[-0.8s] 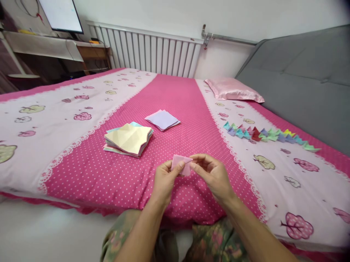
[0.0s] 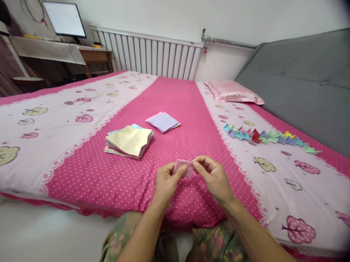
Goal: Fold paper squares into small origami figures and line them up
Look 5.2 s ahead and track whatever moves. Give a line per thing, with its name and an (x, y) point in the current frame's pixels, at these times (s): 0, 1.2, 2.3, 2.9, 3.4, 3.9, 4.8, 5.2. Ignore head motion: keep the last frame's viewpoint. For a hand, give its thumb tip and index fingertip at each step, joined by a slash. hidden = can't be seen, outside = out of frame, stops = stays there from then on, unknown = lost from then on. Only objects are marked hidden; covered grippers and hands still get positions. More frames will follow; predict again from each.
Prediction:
small pink folded origami paper: (184, 168) (188, 174) (189, 165) (191, 163) (188, 167) (186, 163) (187, 165) (189, 173)
left hand: (187, 166)/(186, 174) (185, 166)/(188, 170) (185, 167)/(185, 174) (187, 169)/(184, 172) (189, 170)/(186, 166) (186, 167)/(186, 165) (187, 166)/(186, 161) (190, 169)/(190, 174)
right hand: (194, 162)/(192, 164) (191, 166)/(190, 165) (189, 168)/(187, 166) (191, 165)/(189, 167) (189, 170)/(188, 166) (191, 167)/(190, 163) (191, 166)/(190, 159) (191, 167)/(190, 171)

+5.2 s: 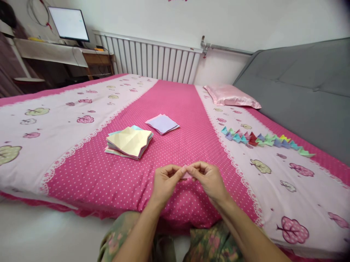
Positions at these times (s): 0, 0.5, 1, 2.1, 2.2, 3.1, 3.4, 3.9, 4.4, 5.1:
small pink folded origami paper: (186, 173) (186, 167) (186, 166) (184, 170) (184, 167) (184, 168) (183, 168) (182, 169) (182, 167) (183, 171)
left hand: (187, 169)/(187, 174) (187, 168)/(184, 160) (187, 169)/(186, 158) (185, 172)/(185, 158) (186, 169)/(183, 156) (181, 165)/(181, 163) (179, 164)/(179, 164) (179, 164)/(179, 166) (182, 167)/(181, 166) (183, 173)/(186, 169)
right hand: (188, 167)/(187, 171) (191, 164)/(189, 166) (188, 166)/(189, 166) (191, 172)/(182, 169) (194, 169)/(184, 168) (182, 172)/(186, 164) (182, 173)/(182, 174) (181, 173)/(185, 181) (184, 174)/(183, 161) (187, 170)/(185, 168)

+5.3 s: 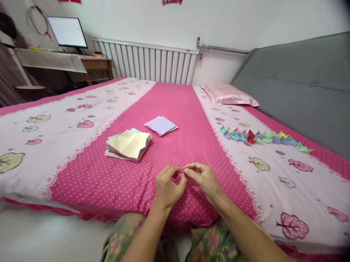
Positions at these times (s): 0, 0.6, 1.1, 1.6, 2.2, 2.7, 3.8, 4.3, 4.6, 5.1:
left hand: (182, 173)/(185, 171) (181, 172)/(184, 169) (175, 171)/(178, 167) (172, 172)/(175, 169) (173, 173)/(177, 169) (175, 173)/(179, 171) (177, 175)/(176, 172) (175, 176)/(175, 171) (174, 176)/(175, 171) (172, 175)/(175, 175)
right hand: (185, 170)/(183, 170) (186, 170)/(183, 171) (185, 169)/(182, 169) (190, 172)/(183, 173) (184, 176)/(183, 178) (182, 171)/(182, 176) (183, 177)/(178, 177) (180, 178)/(178, 177) stops

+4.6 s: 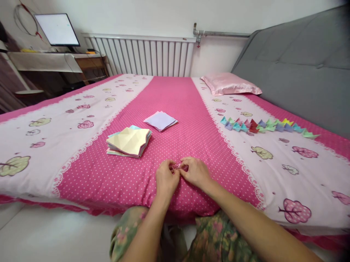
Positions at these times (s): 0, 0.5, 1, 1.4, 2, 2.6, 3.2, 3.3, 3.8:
left hand: (174, 170)/(176, 165) (173, 169)/(176, 169) (174, 168)/(175, 170) (173, 168)/(175, 170) (176, 168)/(179, 169) (176, 168)/(175, 169) (176, 167)/(177, 161) (171, 165)/(172, 159) (159, 174)/(156, 165)
right hand: (180, 169)/(180, 169) (180, 169)/(178, 169) (185, 171)/(179, 170) (185, 169)/(186, 172) (185, 169)/(185, 172) (184, 168)/(187, 170) (186, 177)/(182, 160) (187, 177)/(182, 160) (191, 164)/(187, 163)

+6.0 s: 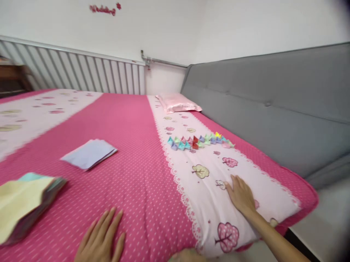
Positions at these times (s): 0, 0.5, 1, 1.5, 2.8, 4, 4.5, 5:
lavender paper square: (89, 154) (89, 154) (89, 154) (89, 154) (85, 161) (98, 236) stops
bright pink paper square: hidden hidden hidden hidden (98, 167) (96, 168) (84, 151) (93, 155)
left hand: (122, 238)/(123, 215) (120, 249)/(121, 223) (118, 245)/(120, 224) (121, 245)/(121, 219) (114, 246)/(119, 221) (67, 243)/(81, 227) (68, 245)/(83, 229) (68, 245)/(82, 230)
right hand: (227, 183)/(232, 176) (224, 217)/(228, 200) (236, 249)/(243, 228) (117, 194)/(126, 178) (93, 160)/(89, 158) (89, 170)/(95, 166) (76, 154)/(78, 146) (81, 162)/(86, 161)

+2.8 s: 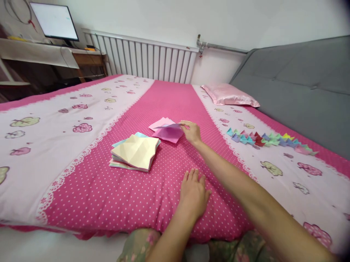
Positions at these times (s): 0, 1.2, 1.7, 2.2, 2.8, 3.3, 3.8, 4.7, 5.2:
lavender paper square: (171, 127) (198, 178) (198, 178) (198, 178) (212, 171) (202, 175) (206, 173) (204, 171) (211, 178)
bright pink paper square: (170, 135) (167, 135) (162, 120) (164, 125) stops
left hand: (211, 189)/(204, 175) (180, 175)/(181, 169) (180, 176)/(180, 171) (180, 176)/(181, 172) (200, 172)/(200, 159) (198, 170)/(194, 159) (189, 159)/(180, 152) (183, 154)/(171, 152) (196, 163)/(190, 150)
right hand: (181, 126)/(177, 124) (175, 134)/(176, 132) (171, 119)/(171, 113) (169, 126)/(169, 127) (199, 163)/(195, 153) (202, 170)/(203, 160) (219, 166)/(223, 160) (210, 156)/(198, 151) (203, 155)/(199, 143)

